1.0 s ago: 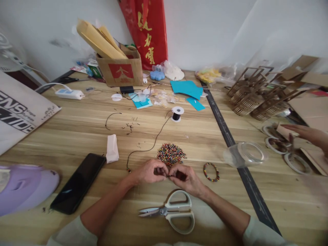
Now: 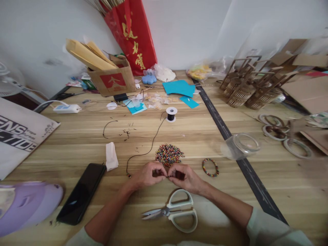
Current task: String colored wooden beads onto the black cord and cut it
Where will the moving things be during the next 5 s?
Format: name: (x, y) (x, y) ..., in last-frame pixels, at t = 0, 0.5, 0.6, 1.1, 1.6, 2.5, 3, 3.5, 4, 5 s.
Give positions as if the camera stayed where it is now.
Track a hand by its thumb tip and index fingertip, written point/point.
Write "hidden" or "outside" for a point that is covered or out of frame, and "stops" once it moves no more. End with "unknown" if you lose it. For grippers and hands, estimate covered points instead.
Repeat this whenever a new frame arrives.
right hand: (170, 179)/(170, 179) (170, 179)/(170, 178) (170, 179)/(170, 179) (170, 179)/(170, 179) (169, 178)/(170, 179) (170, 176)/(171, 179) (171, 176)/(171, 179) (170, 175)/(171, 179) (170, 175)/(171, 178) (192, 153)/(191, 164)

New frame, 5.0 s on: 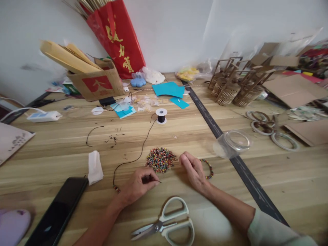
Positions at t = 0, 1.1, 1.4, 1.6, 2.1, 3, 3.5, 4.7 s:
small wooden bead: hidden hidden (166, 177) (163, 180) stops
right hand: (182, 156)/(183, 169) (175, 171)/(172, 174) (169, 177)/(168, 182) (166, 182)/(164, 185) stops

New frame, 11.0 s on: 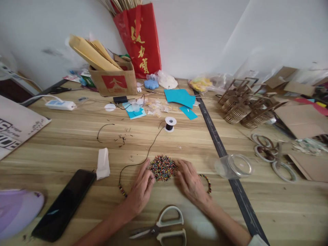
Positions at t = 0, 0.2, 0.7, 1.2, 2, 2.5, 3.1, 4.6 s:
left hand: (152, 178)/(154, 183) (153, 183)/(155, 187) (157, 182)/(159, 185) (148, 171)/(149, 173) (154, 169)/(154, 173) (155, 170)/(153, 174) (151, 166)/(150, 170) (156, 171)/(155, 175)
right hand: (180, 172)/(176, 160) (180, 175)/(176, 164) (176, 175)/(170, 170) (150, 191)/(149, 190) (162, 180)/(160, 174) (171, 178)/(170, 181) (170, 180)/(170, 183) (164, 178)/(161, 179)

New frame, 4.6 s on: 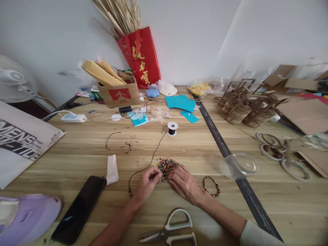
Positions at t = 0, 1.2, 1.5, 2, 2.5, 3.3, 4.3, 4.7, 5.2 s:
left hand: (162, 174)/(161, 178) (167, 179)/(168, 181) (167, 180)/(168, 183) stops

